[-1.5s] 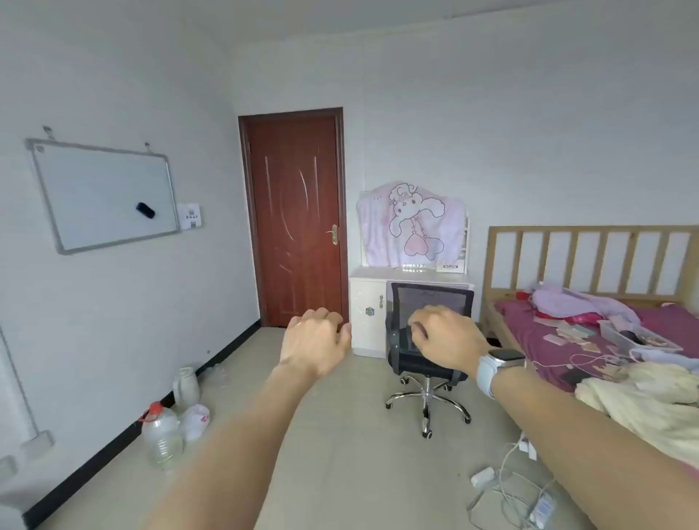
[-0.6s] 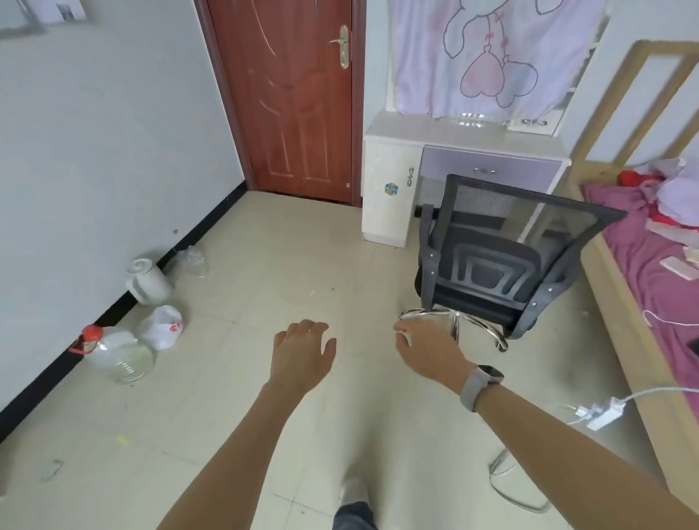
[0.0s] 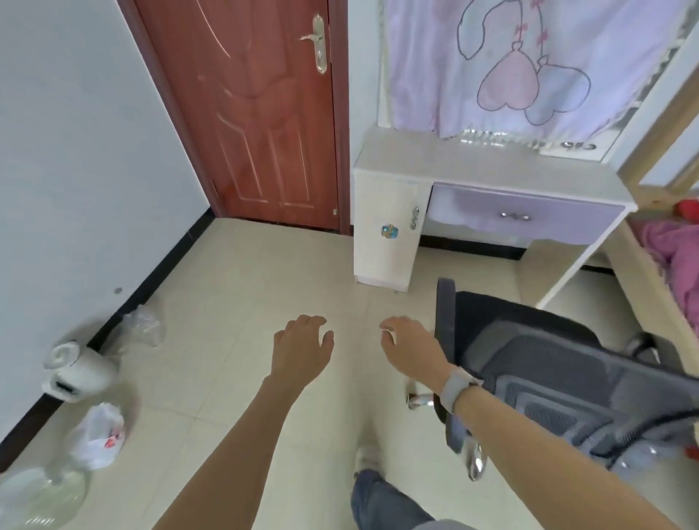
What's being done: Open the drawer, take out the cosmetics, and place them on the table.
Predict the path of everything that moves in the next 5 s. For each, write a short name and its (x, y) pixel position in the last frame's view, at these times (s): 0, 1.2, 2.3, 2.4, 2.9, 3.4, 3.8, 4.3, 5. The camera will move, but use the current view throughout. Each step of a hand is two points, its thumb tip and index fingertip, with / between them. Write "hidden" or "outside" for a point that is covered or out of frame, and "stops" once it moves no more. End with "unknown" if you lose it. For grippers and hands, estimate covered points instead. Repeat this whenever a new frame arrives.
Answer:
left hand: (328, 329)/(323, 316) (453, 163)/(457, 164) (468, 200)/(475, 190) (467, 200)/(475, 189) (468, 200)/(476, 192) (471, 207)/(474, 202) (467, 209)/(472, 205) (472, 222)/(475, 215) (464, 241)/(469, 232)
right hand: (386, 330)/(380, 323) (483, 186)/(483, 187) (509, 210)/(507, 204) (509, 221)/(507, 214) (504, 226)/(508, 224) (518, 211)/(519, 204) (523, 219)/(525, 214) (525, 230)/(527, 224) (524, 251)/(524, 244)

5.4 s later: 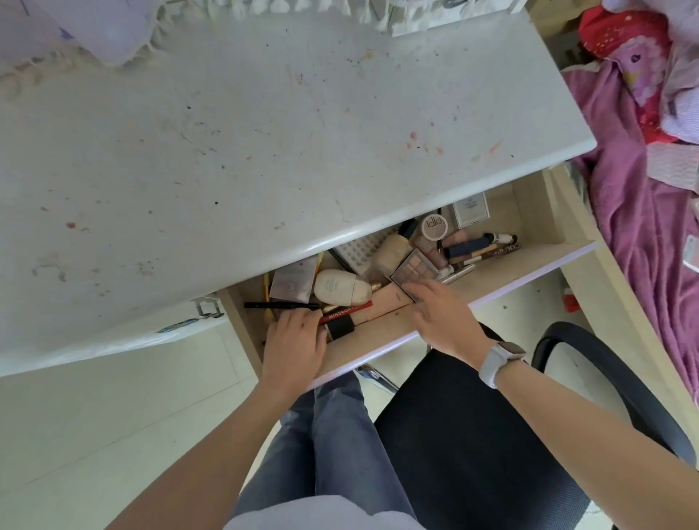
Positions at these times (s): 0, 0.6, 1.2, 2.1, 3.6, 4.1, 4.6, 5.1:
red makeup pencil: (341, 314) (338, 310) (278, 247) (64, 97) (124, 138) stops
beige foundation bottle with black cap: (393, 250) (385, 247) (346, 235) (144, 88) (166, 110) stops
dark rectangular makeup case: (294, 280) (294, 280) (294, 280) hidden (323, 274) (328, 310) (273, 182) (239, 101)
white oval bottle: (342, 288) (342, 288) (342, 288) (342, 288) (358, 299) (377, 295) (364, 146) (286, 88)
left hand: (326, 335)/(321, 323) (310, 355)/(315, 334) (275, 278)/(285, 280) (89, 150)/(81, 147) (345, 332)/(314, 291) (332, 336)/(323, 308) (253, 177)/(278, 168) (234, 106)/(214, 88)
right hand: (414, 307)/(404, 287) (374, 261)/(406, 253) (338, 259)/(348, 229) (160, 132)/(154, 84) (385, 330)/(360, 299) (379, 309)/(367, 278) (354, 123)/(353, 113) (288, 81)/(300, 66)

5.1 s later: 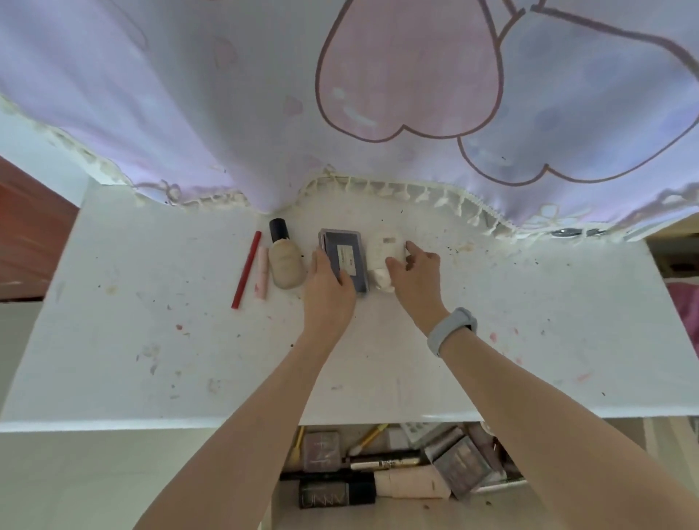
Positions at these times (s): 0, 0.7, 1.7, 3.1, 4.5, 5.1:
dark UNNY foundation bottle: (336, 492) (336, 492) (343, 490) (342, 498) (437, 254) (434, 256)
peach cosmetic tube: (412, 483) (412, 483) (397, 497) (404, 493) (464, 265) (463, 270)
left hand: (338, 268)/(327, 247) (340, 481)/(351, 454) (334, 494)/(337, 460) (351, 512)/(348, 474) (442, 270)/(431, 240) (446, 457)/(453, 440)
right hand: (389, 257)/(404, 242) (409, 488)/(397, 455) (405, 495)/(399, 473) (412, 491)/(406, 468) (483, 277)/(475, 261) (490, 440)/(478, 425)

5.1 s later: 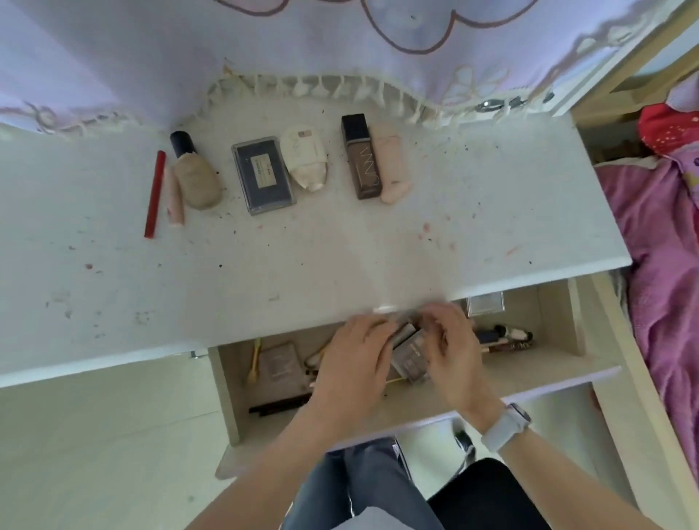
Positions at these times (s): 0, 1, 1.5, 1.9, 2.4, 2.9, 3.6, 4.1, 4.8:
gold mascara tube: hidden (350, 387) (313, 376) (194, 276) (189, 258) (193, 265) stops
nine-pan eyeshadow palette: (413, 355) (412, 361) (370, 349) (262, 263) (230, 249) stops
bunch of black makeup pencils: (284, 404) (284, 404) (284, 404) (284, 404) (284, 404) (312, 401) (322, 405) (330, 403) (224, 440)
translucent white palette: (402, 333) (402, 333) (402, 333) (402, 333) (402, 333) (402, 352) (385, 367) (380, 373) (299, 313)
left hand: (386, 345)/(394, 331) (314, 407)/(326, 394) (311, 384)/(311, 377) (193, 284)/(206, 287) (212, 298)/(196, 274) (303, 405)/(309, 382) (312, 407)/(308, 400) (320, 409)/(318, 409) (243, 427)/(259, 424)
right hand: (428, 324)/(416, 314) (410, 364)/(426, 336) (372, 322)/(370, 316) (269, 237)/(277, 230) (273, 265)/(262, 247) (408, 366)/(419, 337) (390, 369)/(409, 354) (390, 373)/(391, 362) (296, 301)/(294, 304)

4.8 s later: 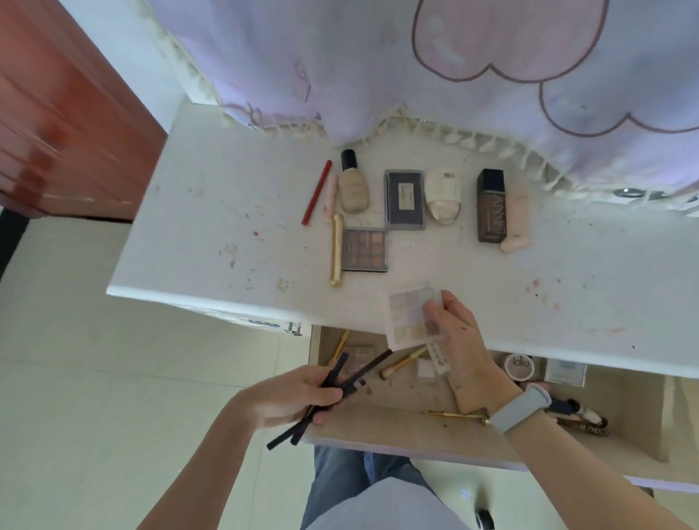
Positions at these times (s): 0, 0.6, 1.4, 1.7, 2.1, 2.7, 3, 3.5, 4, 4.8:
bunch of black makeup pencils: (328, 398) (255, 212) (269, 189) stops
translucent white palette: (415, 316) (305, 189) (296, 182) stops
yellow makeup brush with dark tip: (403, 363) (403, 363) (403, 363) (403, 363) (403, 363) (408, 362) (402, 371) (408, 294) (440, 246) (456, 249)
pink lip gloss tube: (500, 380) (500, 380) (500, 380) (500, 380) (500, 380) (489, 377) (485, 385) (475, 301) (457, 250) (469, 246)
left hand: (345, 394)/(356, 396) (255, 210)/(258, 204) (262, 189)/(263, 171) (299, 278)/(303, 260) (393, 388)/(398, 368) (398, 376)/(393, 369) (390, 383)/(390, 388) (392, 319)/(405, 320) (438, 269)/(427, 250) (444, 332)/(446, 320)
right hand: (423, 304)/(419, 306) (308, 180)/(314, 165) (300, 199)/(294, 181) (360, 310)/(347, 290) (481, 425)/(474, 406) (491, 415)/(500, 400) (482, 392)/(490, 389) (473, 300)/(468, 307) (469, 258)/(469, 247) (506, 326)/(492, 320)

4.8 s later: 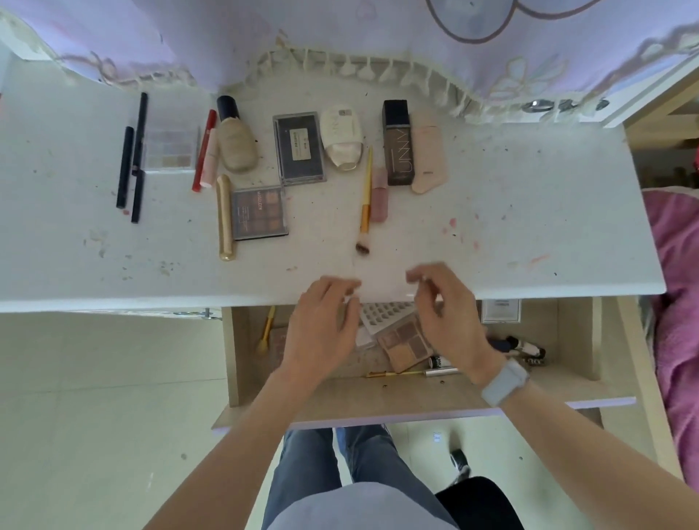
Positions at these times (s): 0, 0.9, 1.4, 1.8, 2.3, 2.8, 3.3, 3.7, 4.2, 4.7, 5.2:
yellow makeup brush with tan tip: (266, 330) (296, 328) (321, 346) (324, 361) (299, 244) (321, 217) (334, 217) (321, 224) stops
small square blush compact: (280, 344) (301, 360) (305, 368) (310, 380) (317, 284) (346, 248) (347, 246) (340, 245) stops
tan contour palette: (404, 343) (401, 347) (400, 353) (384, 361) (431, 239) (423, 229) (418, 226) (415, 221) stops
navy cosmetic tube: (500, 344) (500, 344) (500, 344) (500, 344) (500, 344) (500, 344) (500, 344) (491, 347) (481, 350) (474, 361) (465, 365)
clear false eyelash box: (384, 315) (384, 315) (384, 315) (384, 315) (384, 315) (384, 315) (384, 315) (384, 315) (384, 315) (385, 325) (379, 334)
left hand: (355, 295)/(359, 281) (307, 363)/(294, 342) (304, 359)/(301, 338) (310, 367)/(308, 363) (304, 261)/(312, 268) (307, 227)/(319, 234) (334, 240)/(323, 215) (373, 339)/(378, 329) (368, 353)/(348, 338) (390, 362)/(348, 350) (352, 374)/(329, 354)
right hand: (418, 276)/(405, 272) (400, 351)/(427, 336) (408, 353)/(414, 345) (397, 356)/(392, 340) (456, 233)/(447, 228) (450, 234)/(456, 223) (455, 236)/(446, 213) (467, 345)/(454, 333) (493, 365)/(484, 337) (482, 363)/(477, 349) (467, 369)/(467, 363)

